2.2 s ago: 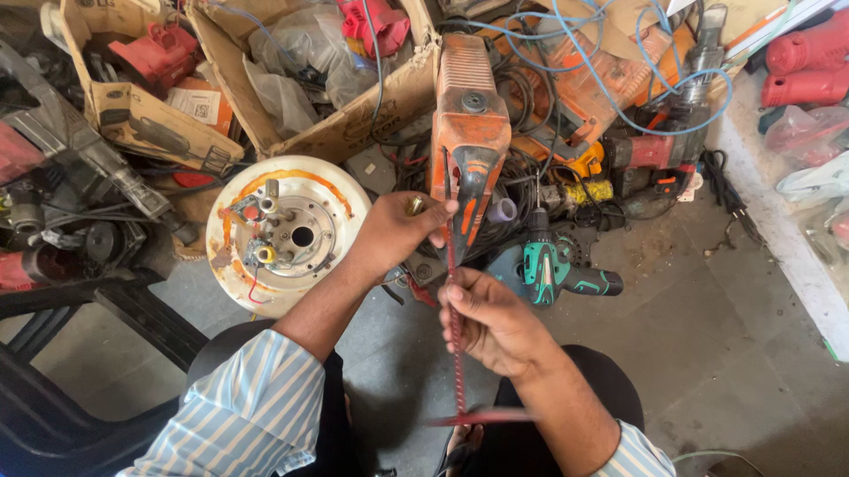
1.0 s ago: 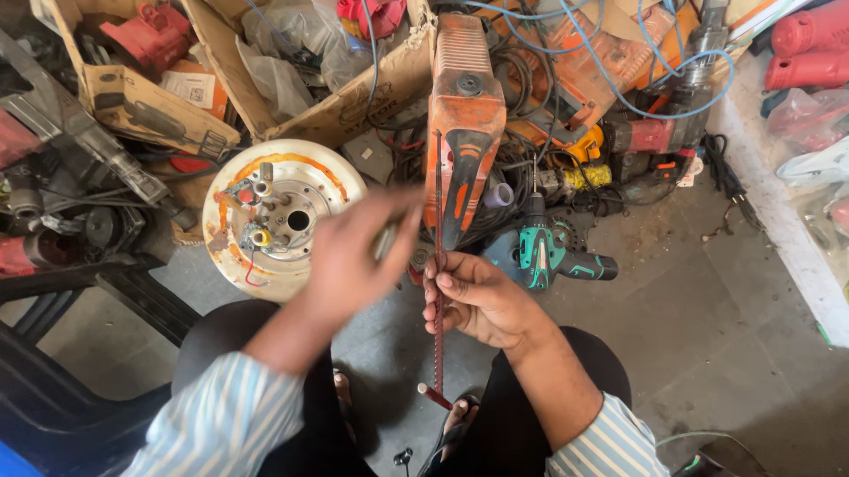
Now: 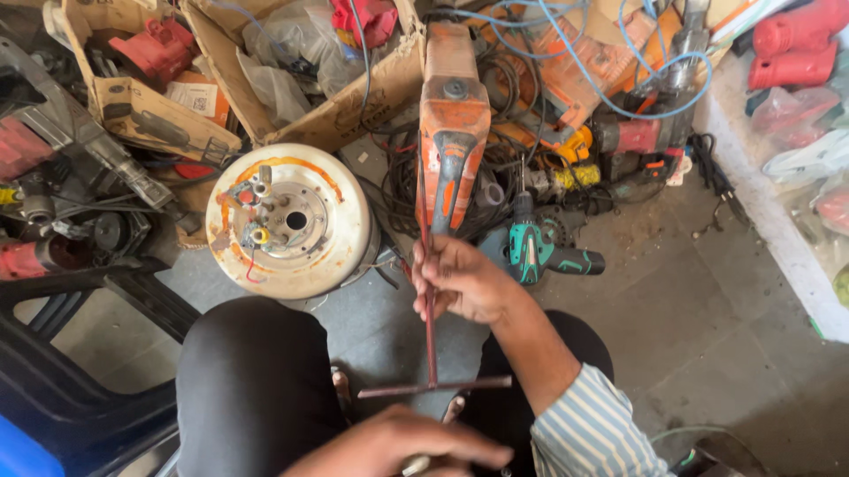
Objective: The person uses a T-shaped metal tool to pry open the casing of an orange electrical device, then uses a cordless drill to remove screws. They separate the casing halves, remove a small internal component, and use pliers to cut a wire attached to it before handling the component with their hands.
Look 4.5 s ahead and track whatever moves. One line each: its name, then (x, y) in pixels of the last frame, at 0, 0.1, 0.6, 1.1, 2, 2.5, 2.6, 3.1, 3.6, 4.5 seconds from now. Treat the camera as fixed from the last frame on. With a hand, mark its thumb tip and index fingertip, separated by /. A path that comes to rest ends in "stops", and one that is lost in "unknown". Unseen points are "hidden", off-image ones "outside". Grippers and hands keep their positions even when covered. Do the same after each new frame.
T-shaped metal wrench: (428, 294) (429, 295) (423, 288) (420, 289) (431, 290) (418, 281) (429, 287) (436, 289) (572, 280) (467, 219)
small metal bolt: (415, 465) (332, 451) (395, 162) (387, 158) hidden hidden hidden (408, 159) (406, 147) hidden
left hand: (465, 475)/(499, 451) (397, 467)/(429, 444) (426, 159)/(429, 156) (420, 158)/(424, 156) (438, 215)/(461, 190) (442, 212)/(444, 190) (437, 214)/(449, 192) (421, 158)/(417, 134) (429, 141)/(418, 135) (429, 141)/(417, 133)
right hand: (425, 269)/(421, 261) (426, 272)/(420, 264) (422, 266)/(414, 259) (419, 268)/(404, 261) (432, 245)/(431, 249) (387, 295)/(419, 271) (388, 285)/(417, 278) (392, 308)/(401, 274) (605, 252)/(559, 240) (444, 201)/(447, 183)

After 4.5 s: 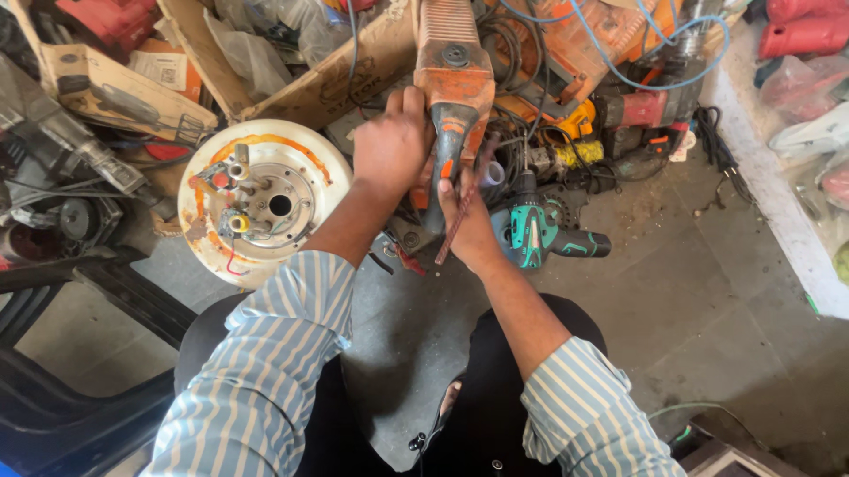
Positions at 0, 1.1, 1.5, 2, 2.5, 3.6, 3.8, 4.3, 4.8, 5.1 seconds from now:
T-shaped metal wrench: (467, 201) (507, 205) (522, 207) (441, 207) (402, 214) (411, 182) stops
dusty orange cover with black handle: (448, 148) (407, 319) stops
teal cordless drill: (533, 232) (533, 232) (533, 232) (533, 232) (533, 237) (444, 279) (446, 279) (449, 276) (451, 271) (466, 252)
left hand: (425, 116)/(412, 107) (431, 311)/(437, 306) (433, 301)/(439, 297) (446, 206)/(453, 215) (422, 205)/(426, 228) (447, 183)/(454, 183) (447, 187)/(452, 187) stops
right hand: (442, 183)/(445, 163) (493, 213)/(484, 201) (524, 183)/(512, 181) (476, 217)/(463, 192) (551, 252)/(526, 198) (464, 287)/(461, 236) (461, 291)/(460, 239) (460, 295)/(459, 239) (461, 294)/(458, 238) (452, 275)/(471, 221)

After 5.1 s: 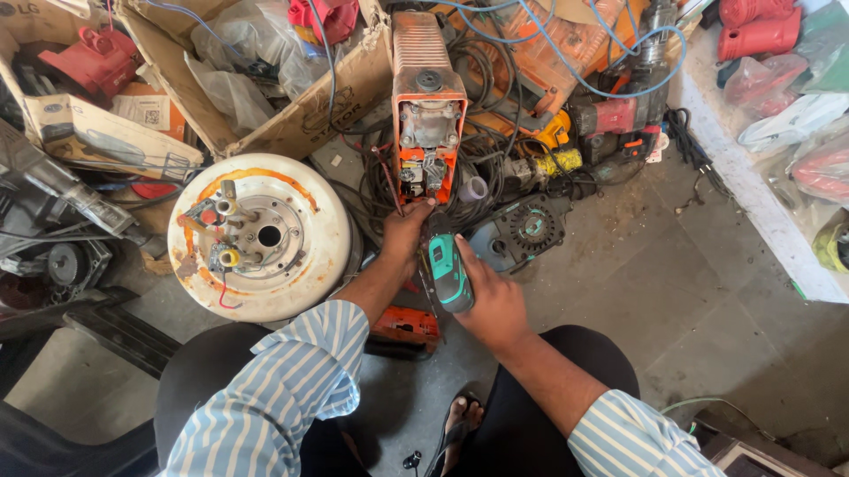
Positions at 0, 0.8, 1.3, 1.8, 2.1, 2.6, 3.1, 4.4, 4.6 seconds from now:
T-shaped metal wrench: (395, 199) (399, 203) (402, 202) (402, 198) (401, 198) (402, 196) (401, 196) (394, 158) (397, 160)
teal cordless drill: (448, 272) (436, 290) (445, 299) (445, 295) (452, 283) (448, 292) (440, 298) (400, 282) (398, 285)
left hand: (431, 202)/(435, 207) (431, 200)/(438, 210) (437, 203)/(444, 207) (439, 201)/(446, 204) (439, 199)/(446, 202) (439, 199)/(446, 199) (428, 189)/(435, 211) (423, 169)/(417, 177) (429, 168)/(423, 177)
right hand: (444, 291)/(459, 237) (453, 307)/(431, 248) (475, 306)/(440, 254) (465, 306)/(441, 247) (468, 303)/(447, 237) (473, 301)/(440, 246) (473, 302)/(444, 246) (418, 178)/(445, 183) (409, 193)/(440, 197)

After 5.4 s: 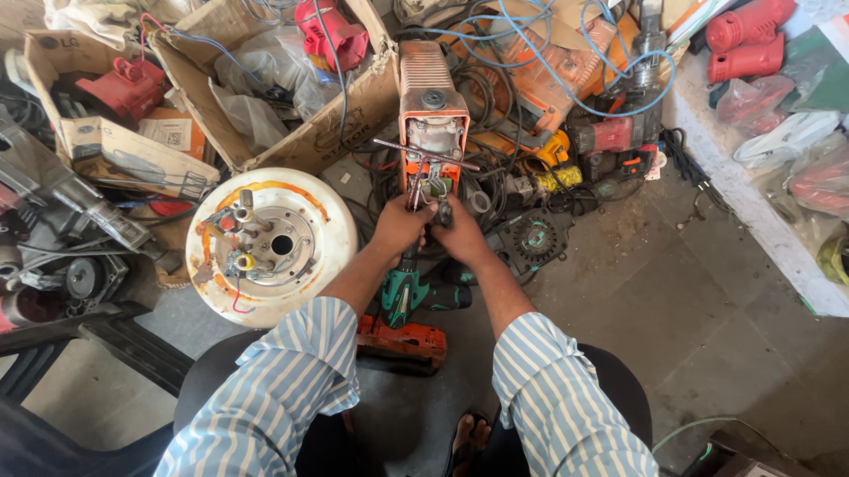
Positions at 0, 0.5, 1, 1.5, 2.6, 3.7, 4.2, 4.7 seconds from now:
T-shaped metal wrench: (418, 183) (415, 180) (417, 180) (403, 169) (413, 171) (432, 202) (427, 198) (529, 158)
teal cordless drill: (405, 291) (403, 288) (406, 290) (406, 283) (403, 278) (408, 299) (413, 305) outside
small grey internal component: (442, 208) (443, 206) (443, 208) (448, 214) (435, 222) (500, 165) (480, 167) (709, 338)
left hand: (443, 199)/(441, 199) (445, 196)/(441, 200) (442, 193)/(436, 195) (429, 180)/(428, 176) (448, 182)/(445, 193) (457, 214)/(453, 225) (469, 213)/(475, 223) (539, 288)/(559, 282)
right hand: (420, 220)/(421, 177) (412, 203)/(412, 192) (421, 198)/(415, 190) (417, 199)/(417, 192) (411, 219)/(415, 211) (499, 161)/(498, 152) (482, 164)/(472, 142) (633, 309)/(603, 305)

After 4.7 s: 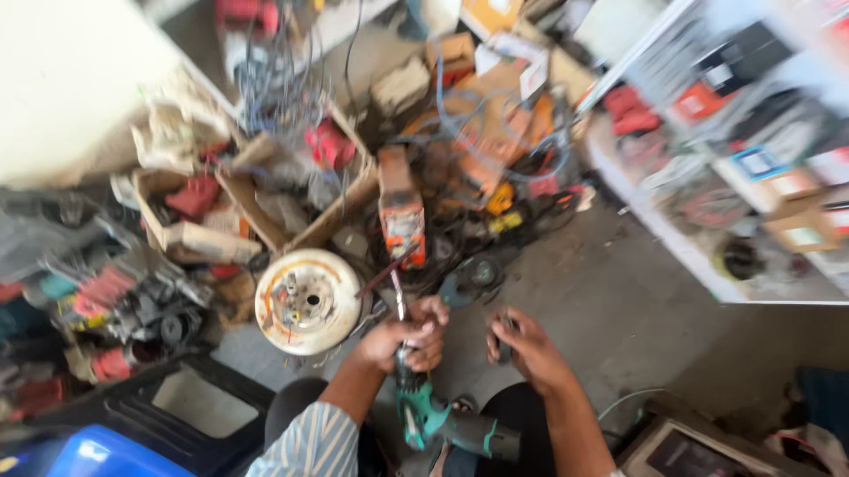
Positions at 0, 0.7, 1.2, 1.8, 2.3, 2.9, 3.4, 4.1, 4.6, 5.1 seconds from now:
T-shaped metal wrench: (399, 298) (684, 416) hidden outside outside hidden hidden hidden hidden hidden
teal cordless drill: (422, 411) outside hidden outside outside outside outside outside hidden hidden
left hand: (429, 325)/(441, 321) outside unknown
right hand: (496, 324)/(490, 322) outside unknown

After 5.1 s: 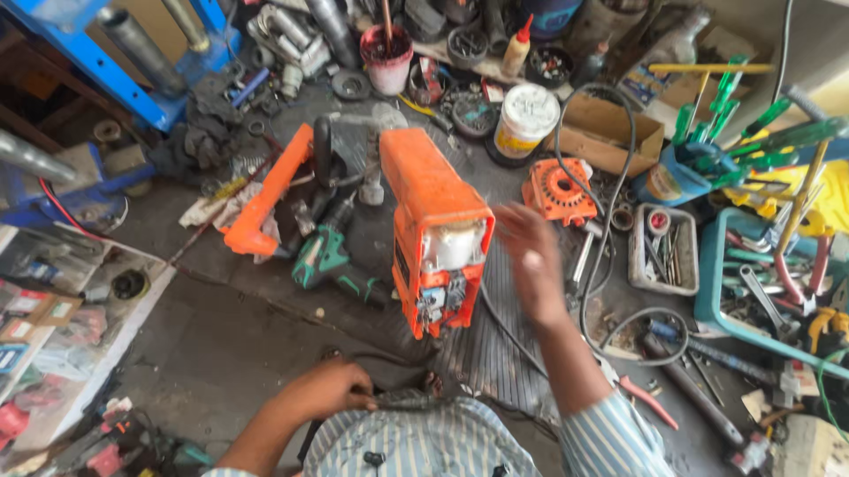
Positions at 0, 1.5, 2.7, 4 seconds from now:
left hand: (369, 410)/(362, 400) (411, 316)/(390, 242) (455, 307)/(393, 241) (408, 383)/(398, 351)
right hand: (532, 262)/(521, 218) (434, 344)/(479, 293) (446, 301)/(456, 256) (484, 404)/(479, 381)

